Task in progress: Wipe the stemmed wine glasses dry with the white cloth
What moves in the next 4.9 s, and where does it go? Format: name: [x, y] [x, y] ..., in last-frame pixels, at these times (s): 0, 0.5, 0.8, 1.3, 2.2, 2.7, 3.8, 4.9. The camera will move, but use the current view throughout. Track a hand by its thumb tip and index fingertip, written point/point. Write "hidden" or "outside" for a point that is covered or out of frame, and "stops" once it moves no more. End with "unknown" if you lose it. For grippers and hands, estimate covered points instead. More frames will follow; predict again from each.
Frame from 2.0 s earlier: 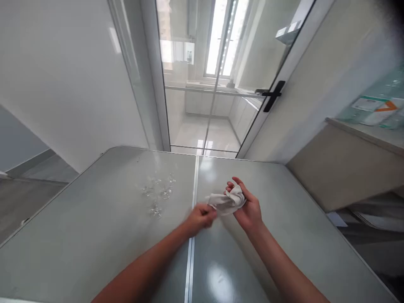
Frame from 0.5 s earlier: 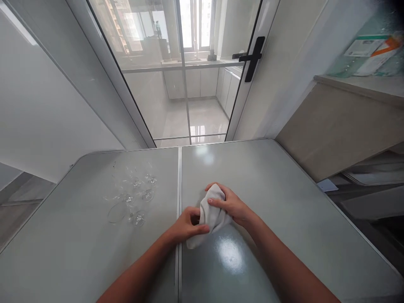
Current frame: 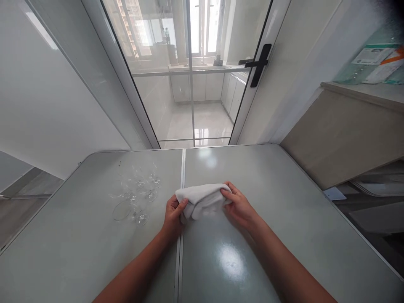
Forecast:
white cloth: [202, 200] [207, 198] [205, 200] [205, 217] [216, 196] [220, 189] [210, 209] [208, 207]
clear stemmed wine glass: [130, 214] [130, 214] [130, 214] [130, 214] [130, 214] [156, 219] [203, 206] [199, 203]
left hand: [187, 199]/[189, 196] [191, 199]/[187, 190] [189, 201]/[188, 201] [186, 195]/[181, 191] [136, 243]/[113, 239] [170, 216]/[157, 198] [209, 215]/[207, 195] [201, 210]/[201, 192]
right hand: [222, 189]/[224, 192] [227, 186]/[224, 185] [220, 198]/[222, 201] [215, 214]/[207, 208] [226, 187]/[226, 188] [229, 182]/[228, 182] [211, 214]/[213, 210] [210, 205]/[211, 206]

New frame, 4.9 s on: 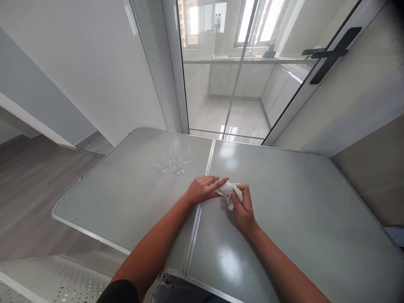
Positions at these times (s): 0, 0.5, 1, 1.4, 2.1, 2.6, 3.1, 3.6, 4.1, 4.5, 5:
white cloth: [232, 193] [231, 192] [231, 190] [232, 192] [245, 185] [238, 192] [235, 194] [233, 188] [238, 201] [247, 180] [242, 187]
clear stemmed wine glass: [222, 189] [223, 189] [221, 189] [222, 187] [230, 183] [227, 192] [229, 199] [229, 196] [230, 197] [229, 189] [227, 185]
left hand: [223, 194]/[227, 179] [217, 189]/[225, 182] [223, 197]/[221, 179] [221, 192]/[221, 177] [220, 191]/[221, 176] [223, 200]/[222, 184] [226, 206]/[222, 195] [228, 204]/[221, 196] [227, 201]/[224, 192] [225, 193]/[222, 185] [224, 190]/[221, 183]
right hand: [234, 191]/[235, 193] [232, 186]/[233, 190] [229, 197]/[231, 199] [236, 185]/[236, 189] [261, 181]/[251, 180] [241, 194]/[232, 189] [238, 199]/[231, 196] [238, 198]/[230, 195] [238, 194]/[234, 194] [243, 185]/[238, 183] [238, 189]/[234, 181]

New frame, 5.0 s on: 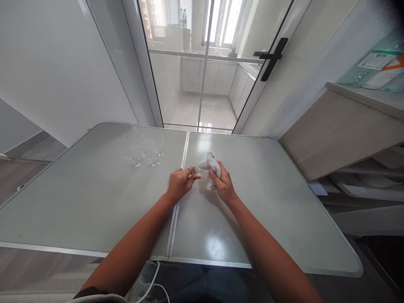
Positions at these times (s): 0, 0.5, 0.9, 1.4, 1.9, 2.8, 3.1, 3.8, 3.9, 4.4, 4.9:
white cloth: [213, 168] [215, 173] [215, 157] [214, 178] [207, 179] [199, 178] [207, 187] [205, 193] [201, 190] [208, 171] [199, 174]
clear stemmed wine glass: [202, 170] [207, 174] [201, 173] [206, 176] [198, 170] [192, 169] [193, 170] [193, 173] [194, 173] [186, 168] [187, 170]
left hand: [199, 175]/[196, 170] [203, 179]/[203, 177] [201, 174]/[200, 180] [207, 183]/[204, 186] [202, 178]/[199, 181] [194, 168]/[190, 159] [189, 166]/[192, 159] [190, 169]/[193, 161] [193, 171]/[194, 161] [189, 166]/[187, 157] [192, 171]/[185, 160]
right hand: [210, 170]/[207, 164] [214, 175]/[212, 168] [214, 179]/[204, 170] [212, 171]/[205, 170] [212, 169]/[198, 165] [198, 180]/[197, 176] [201, 177]/[200, 184] [203, 182]/[202, 188] [202, 180]/[199, 185] [215, 167]/[212, 172] [202, 171]/[198, 172]

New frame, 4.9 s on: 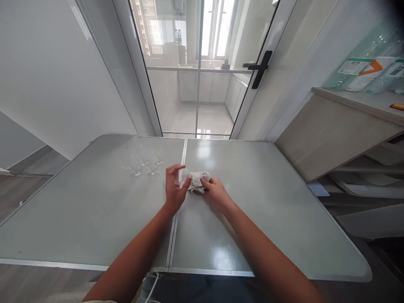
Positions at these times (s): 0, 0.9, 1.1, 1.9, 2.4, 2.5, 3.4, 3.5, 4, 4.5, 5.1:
white cloth: [197, 181] [209, 176] [213, 177] [218, 178] [206, 183] [210, 178] [218, 178] [217, 178] [218, 179] [205, 188] [206, 180]
clear stemmed wine glass: [184, 177] [197, 183] [199, 183] [188, 176] [197, 180] [207, 173] [218, 163] stops
clear stemmed wine glass: [151, 167] [151, 167] [151, 167] [151, 167] [151, 167] [151, 167] [151, 167] [150, 168] [150, 167] [183, 179] [195, 184]
left hand: [189, 178]/[182, 168] [206, 193]/[199, 176] [207, 193]/[199, 176] [190, 174]/[182, 167] [205, 189]/[196, 170] [201, 184]/[192, 167] [155, 169]/[143, 172] [161, 167]/[141, 171] [158, 164]/[148, 165] [192, 180]/[184, 171] [199, 190]/[197, 178]
right hand: [199, 177]/[196, 179] [206, 181]/[202, 177] [208, 181]/[207, 177] [214, 173]/[215, 180] [203, 182]/[202, 183] [208, 177]/[206, 176] [215, 171]/[216, 170] [215, 172]/[216, 170] [216, 178]/[217, 173] [209, 182]/[210, 186] [207, 185]/[205, 164]

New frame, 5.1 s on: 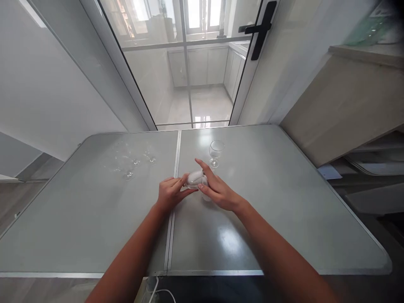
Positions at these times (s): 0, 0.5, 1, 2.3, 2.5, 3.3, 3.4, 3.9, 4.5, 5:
white cloth: [198, 179] [206, 184] [200, 180] [204, 183] [205, 180] [204, 186] [206, 189] [212, 182] [204, 168] [200, 186]
clear stemmed wine glass: [192, 180] [198, 186] [192, 180] [197, 185] [196, 188] [200, 190] [201, 193] [201, 190] [195, 177] [201, 190]
left hand: [194, 188]/[190, 175] [195, 188]/[195, 200] [198, 189]/[191, 176] [202, 195]/[196, 192] [199, 196]/[193, 199] [201, 196]/[192, 202] [198, 194]/[193, 204] [194, 188]/[203, 195] [189, 180]/[197, 180] [200, 196]/[199, 196]
right hand: [200, 185]/[196, 161] [213, 181]/[197, 174] [202, 176]/[195, 159] [207, 178]/[192, 173] [204, 194]/[190, 187] [203, 193]/[190, 185] [201, 207]/[191, 192] [210, 181]/[210, 173] [209, 174]/[204, 162] [200, 181]/[196, 186]

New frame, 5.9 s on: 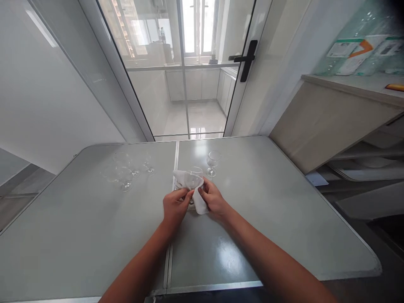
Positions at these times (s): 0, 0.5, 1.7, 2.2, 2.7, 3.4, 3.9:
white cloth: [192, 188] [192, 209] [191, 214] [192, 194] [191, 200] [193, 202] [199, 196]
clear stemmed wine glass: [194, 183] [184, 188] [175, 190] [168, 185] [175, 189] stops
left hand: [192, 191]/[183, 205] [179, 183]/[185, 176] [172, 192]/[176, 179] [167, 190]/[162, 175] [184, 197]/[174, 180] [188, 201]/[178, 183] [184, 194]/[175, 179]
right hand: [196, 186]/[192, 184] [187, 196]/[189, 202] [185, 194]/[187, 202] [196, 184]/[195, 193] [193, 190]/[193, 194] [191, 195]/[189, 196] [196, 190]/[201, 197]

